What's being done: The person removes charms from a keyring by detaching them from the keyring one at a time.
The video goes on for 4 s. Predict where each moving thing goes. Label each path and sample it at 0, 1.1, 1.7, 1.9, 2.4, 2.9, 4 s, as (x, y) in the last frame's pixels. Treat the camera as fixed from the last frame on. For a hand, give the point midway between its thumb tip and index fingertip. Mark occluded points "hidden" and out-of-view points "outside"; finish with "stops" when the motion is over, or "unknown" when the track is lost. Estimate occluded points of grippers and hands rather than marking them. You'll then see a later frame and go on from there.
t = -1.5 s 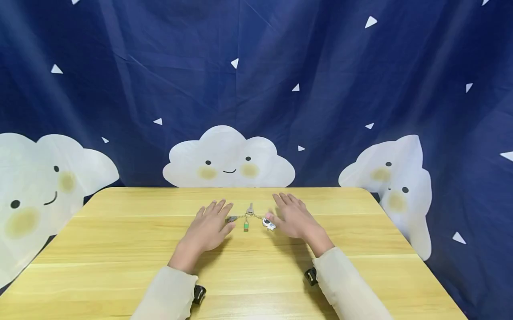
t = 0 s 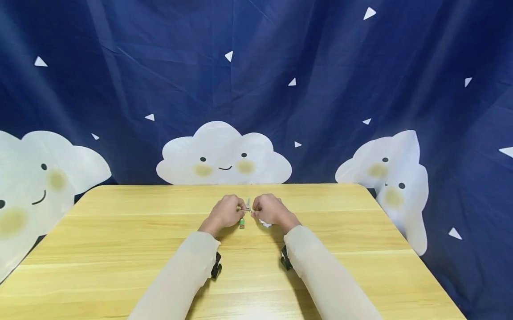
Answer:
keyring with key and white and grey charms: (249, 211) (251, 210) (250, 208) (250, 207) (244, 201) stops
small green charm: (242, 223) (243, 218) (243, 209) (245, 206) (243, 202) (241, 201) (244, 198)
left hand: (243, 214) (243, 199) (243, 195) (243, 192) (244, 185) (243, 184) (246, 181)
right hand: (250, 215) (253, 206) (249, 204) (248, 201) (248, 189) stops

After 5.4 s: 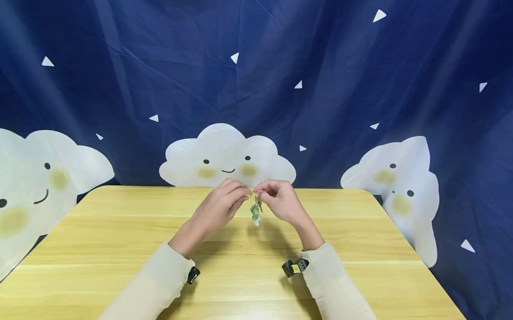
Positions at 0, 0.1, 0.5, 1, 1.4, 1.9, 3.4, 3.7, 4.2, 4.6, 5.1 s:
keyring with key and white and grey charms: (257, 211) (256, 211) (245, 213) (242, 210) (245, 208) (245, 206) (246, 207) (248, 207) stops
right hand: (256, 193) (254, 196) (252, 199) (246, 200) (246, 196) (246, 194) (253, 195) (253, 196) (255, 194) stops

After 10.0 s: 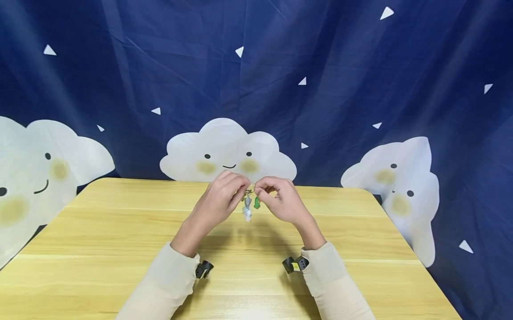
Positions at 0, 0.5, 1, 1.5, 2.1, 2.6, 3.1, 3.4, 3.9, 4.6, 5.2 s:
small green charm: (257, 203) (257, 202) (258, 200) (256, 200) (254, 203) (255, 206) (255, 207) (258, 205) (262, 204) (264, 220) (265, 213)
right hand: (254, 193) (255, 192) (255, 191) (254, 191) (252, 193) (253, 194) (256, 194) (260, 191) (264, 192) (266, 214) (265, 206)

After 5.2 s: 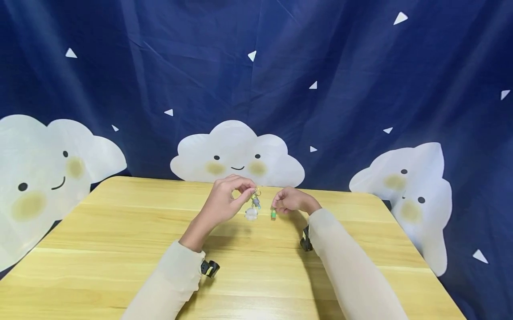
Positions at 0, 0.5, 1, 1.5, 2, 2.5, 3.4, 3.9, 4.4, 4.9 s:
right hand: (273, 208) (271, 205) (273, 193) (257, 190) (252, 189) (254, 188) stops

